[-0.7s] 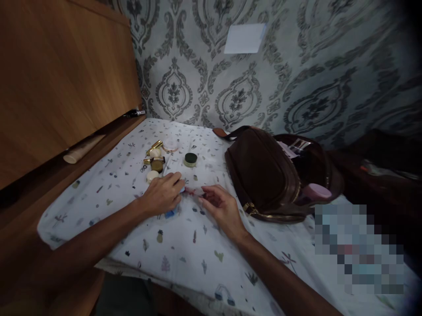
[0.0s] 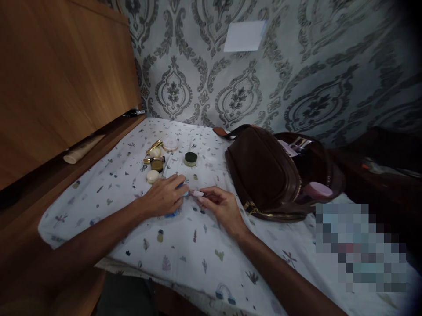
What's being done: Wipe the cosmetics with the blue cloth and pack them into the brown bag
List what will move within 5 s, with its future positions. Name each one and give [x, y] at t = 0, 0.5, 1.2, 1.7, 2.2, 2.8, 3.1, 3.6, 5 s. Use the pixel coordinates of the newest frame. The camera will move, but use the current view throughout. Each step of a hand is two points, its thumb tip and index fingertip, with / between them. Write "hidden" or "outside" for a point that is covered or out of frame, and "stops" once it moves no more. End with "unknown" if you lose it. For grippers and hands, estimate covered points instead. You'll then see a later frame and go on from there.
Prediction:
blue cloth: [171, 212] [171, 212] [170, 215] [170, 214] [187, 198] [187, 201] [190, 200] [183, 199] [172, 198]
pink lip gloss tube: [194, 193] [193, 191] [194, 192] [195, 192] [200, 190] [203, 192] [205, 194] [205, 192] [205, 191]
left hand: [179, 193]/[183, 192] [180, 191]/[184, 188] [178, 193]/[183, 191] [180, 193]/[188, 191] [183, 199]/[192, 197] [192, 199]/[201, 189] [190, 199]/[203, 193] [188, 194]/[199, 188] [190, 187]/[191, 182]
right hand: [196, 197]/[198, 193] [198, 197]/[200, 186] [198, 196]/[199, 191] [199, 198]/[199, 189] [203, 192]/[207, 180] [197, 200]/[196, 188] [199, 200]/[194, 188] [199, 198]/[202, 189] [204, 198]/[204, 191]

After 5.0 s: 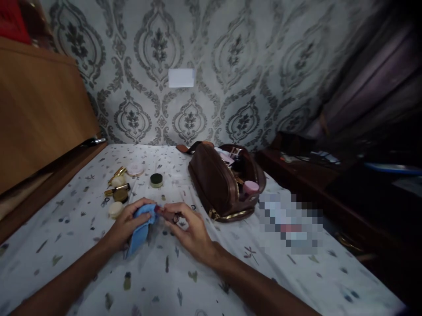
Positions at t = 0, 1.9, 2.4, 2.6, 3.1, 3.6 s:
blue cloth: [141, 226] hidden hidden hidden [166, 199] [166, 199]
pink lip gloss tube: [166, 212] [252, 180] [239, 183] [244, 178] [244, 178] hidden
left hand: [154, 211]/[156, 205] [220, 202]/[232, 191] unknown
right hand: [166, 220]/[165, 212] [251, 180]/[247, 181] [244, 186]/[239, 186] [255, 177]/[249, 185] [261, 192]/[251, 190] [262, 209]/[248, 211]

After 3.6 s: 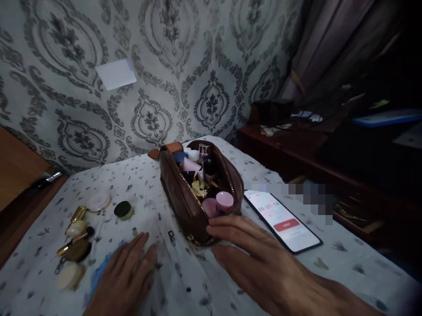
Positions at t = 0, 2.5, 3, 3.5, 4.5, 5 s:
right hand: [228, 250]/[213, 255] [178, 154]/[170, 153] [181, 161]/[174, 160] [182, 150]/[181, 155] [159, 261]/[152, 265] [143, 277]/[132, 282]

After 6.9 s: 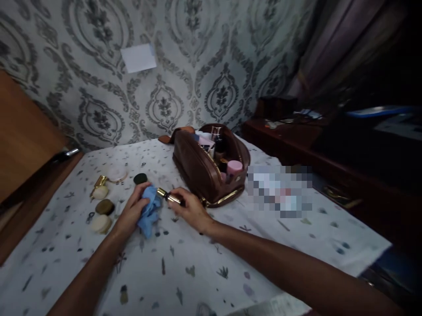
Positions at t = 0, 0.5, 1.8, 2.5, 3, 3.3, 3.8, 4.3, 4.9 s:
amber bottle with gold cap: [170, 197] [169, 197] [167, 199] [169, 210] [166, 202] [169, 200] [169, 204] [169, 211] [165, 227]
left hand: [149, 197]/[151, 184] [148, 202]/[144, 204] [140, 188]/[154, 191] [154, 195]/[150, 210] [153, 194]/[157, 199] [157, 196]/[159, 197] [156, 196]/[158, 196] [158, 201]/[159, 202] [157, 197]/[152, 212]
right hand: [169, 202]/[168, 197] [166, 202]/[167, 197] [166, 198]/[170, 208] [165, 216]/[161, 208] [167, 205]/[167, 204] [168, 199]/[171, 204] [167, 202]/[169, 200] [165, 200]/[168, 209] [158, 229]/[158, 217]

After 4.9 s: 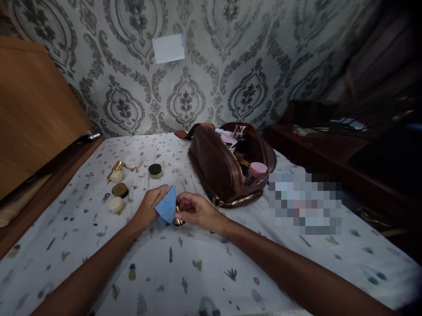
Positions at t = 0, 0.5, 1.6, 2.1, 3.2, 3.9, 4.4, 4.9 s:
blue cloth: [167, 205] [169, 199] [171, 207] [174, 210] [167, 206] [171, 206] [166, 203] [194, 176]
amber bottle with gold cap: [178, 217] [185, 192] [184, 197] [186, 203] [182, 198] [182, 197] [180, 198] [241, 168]
left hand: [173, 187]/[166, 201] [176, 193]/[178, 186] [179, 205]/[182, 197] [182, 209]/[182, 203] [174, 200]/[175, 192] [180, 208]/[173, 194] [173, 193]/[172, 195] [208, 168]/[208, 161]
right hand: [173, 218]/[172, 206] [178, 203]/[184, 196] [185, 195]/[179, 194] [185, 194]/[187, 198] [189, 197]/[186, 195] [181, 193]/[185, 193] [185, 202]/[183, 199] [256, 167]/[242, 167]

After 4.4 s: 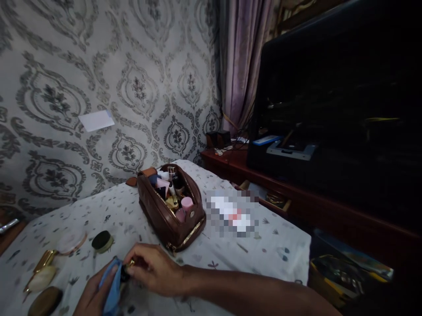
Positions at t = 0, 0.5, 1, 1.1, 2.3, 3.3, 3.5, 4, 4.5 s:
blue cloth: [112, 284] [128, 239] [146, 211] [145, 212] [144, 214] [145, 215] stops
amber bottle with gold cap: [126, 269] [148, 225] [168, 163] [163, 165] [151, 173] hidden hidden hidden hidden
left hand: [118, 265]/[123, 266] [140, 225]/[145, 213] [144, 215]/[157, 196] [144, 218]/[156, 198] [139, 219]/[152, 202] [140, 218]/[153, 202] [140, 219]/[152, 203] [143, 218]/[153, 204] [144, 218]/[153, 200]
right hand: [128, 273]/[125, 270] [159, 220]/[152, 222] [173, 160]/[172, 159] [167, 161]/[166, 160] [152, 173]/[149, 172] [149, 183]/[144, 182] [154, 179]/[151, 179] [153, 182]/[148, 181] [151, 181]/[146, 182]

